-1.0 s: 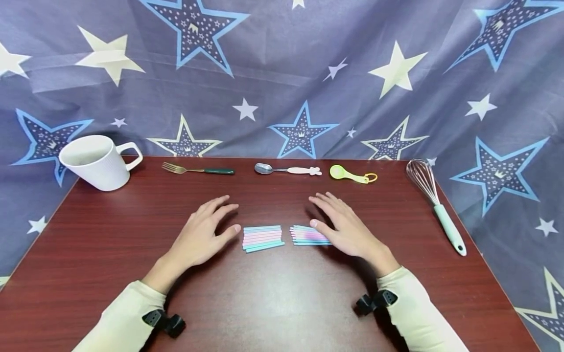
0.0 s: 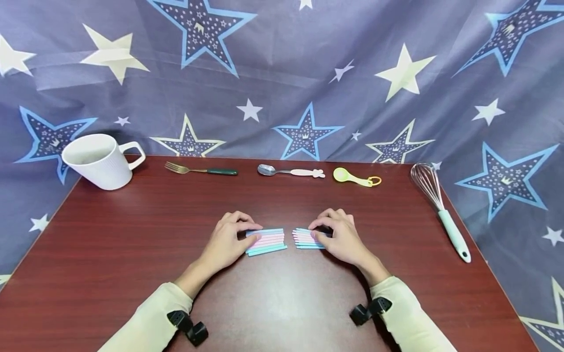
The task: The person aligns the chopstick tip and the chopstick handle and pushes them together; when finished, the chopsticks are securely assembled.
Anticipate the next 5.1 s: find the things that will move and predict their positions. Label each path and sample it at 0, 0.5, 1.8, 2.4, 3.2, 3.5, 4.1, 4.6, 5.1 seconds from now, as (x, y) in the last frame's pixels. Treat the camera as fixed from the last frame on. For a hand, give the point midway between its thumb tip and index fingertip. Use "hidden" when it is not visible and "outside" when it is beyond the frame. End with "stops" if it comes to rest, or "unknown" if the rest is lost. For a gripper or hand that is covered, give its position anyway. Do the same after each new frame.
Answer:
left hand: (257, 232) (257, 231) (260, 221) (261, 223) (261, 226) (262, 227) (262, 228) (262, 227) (258, 225)
right hand: (305, 231) (305, 232) (305, 222) (298, 224) (296, 227) (296, 228) (295, 229) (295, 229) (307, 220)

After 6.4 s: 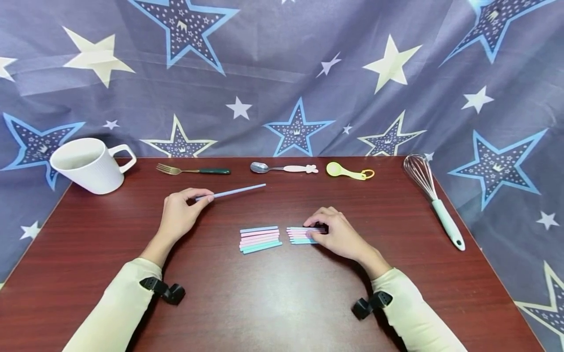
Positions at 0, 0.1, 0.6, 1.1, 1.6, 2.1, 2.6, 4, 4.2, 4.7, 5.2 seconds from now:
blue chopstick tip: (304, 228) (304, 228) (304, 228) (304, 228) (304, 228) (304, 228) (304, 228) (307, 224) (308, 224) (310, 222) (307, 217)
left hand: (208, 194) (207, 193) (202, 190) (203, 192) (206, 193) (209, 190) (246, 217) (252, 232) (252, 232) (252, 228) (252, 223)

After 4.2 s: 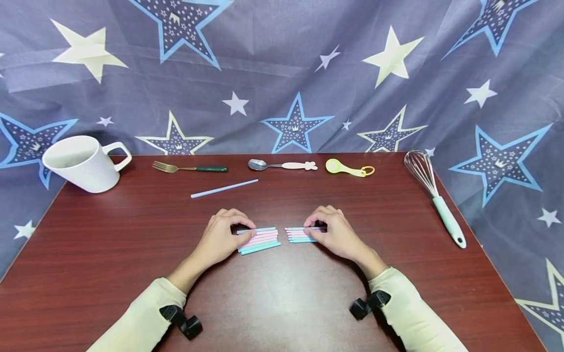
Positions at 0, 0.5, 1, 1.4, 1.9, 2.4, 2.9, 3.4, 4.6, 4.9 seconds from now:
right hand: (299, 229) (300, 227) (298, 222) (296, 224) (294, 225) (293, 226) (293, 226) (293, 227) (288, 228) (288, 229)

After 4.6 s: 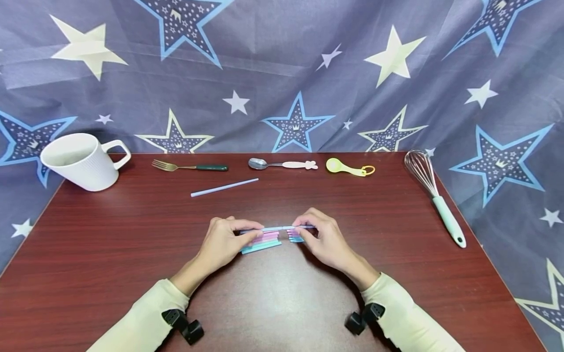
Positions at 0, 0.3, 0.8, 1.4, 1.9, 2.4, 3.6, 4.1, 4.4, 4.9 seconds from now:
blue chopstick handle: (261, 230) (260, 230) (256, 226) (220, 208) (209, 202) stops
blue chopstick tip: (298, 227) (297, 227) (298, 224) (260, 201) (245, 193) stops
left hand: (258, 231) (258, 230) (245, 226) (207, 209) (196, 204) (197, 204) (195, 200) (227, 212) (243, 225) (248, 234)

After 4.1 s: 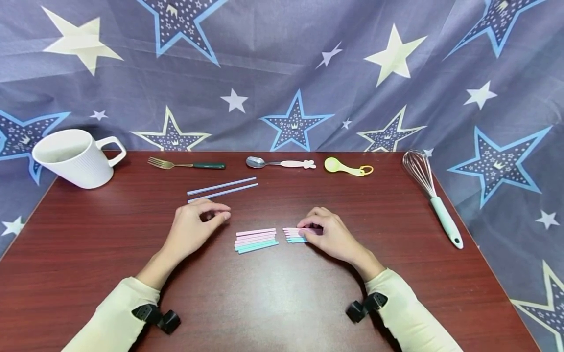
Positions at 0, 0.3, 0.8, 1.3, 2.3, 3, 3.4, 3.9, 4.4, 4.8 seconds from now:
pink chopstick handle: (256, 232) (256, 232) (256, 232) (255, 233) (253, 234) (249, 222) (255, 214) (258, 217) (259, 220) (259, 222)
pink chopstick tip: (297, 229) (297, 229) (297, 229) (298, 229) (302, 230) (303, 221) (302, 212) (298, 215) (298, 217) (297, 219)
left hand: (224, 211) (240, 225) (246, 233) (245, 235) (243, 234) (240, 224) (245, 217) (250, 220) stops
right hand: (293, 230) (293, 230) (293, 230) (293, 230) (295, 230) (297, 223) (295, 214) (292, 217) (290, 218) (288, 222)

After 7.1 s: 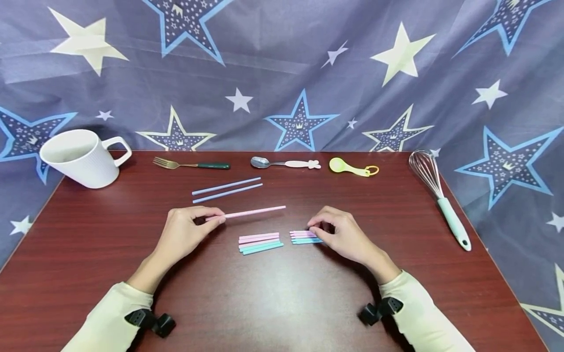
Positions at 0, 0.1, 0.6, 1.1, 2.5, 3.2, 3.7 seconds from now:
pink chopstick handle: (227, 216) (224, 213) (215, 207) stops
pink chopstick tip: (268, 209) (264, 204) (252, 199) (249, 195) stops
left hand: (220, 217) (216, 214) (209, 208) (206, 207) (251, 233) (250, 237) (250, 238)

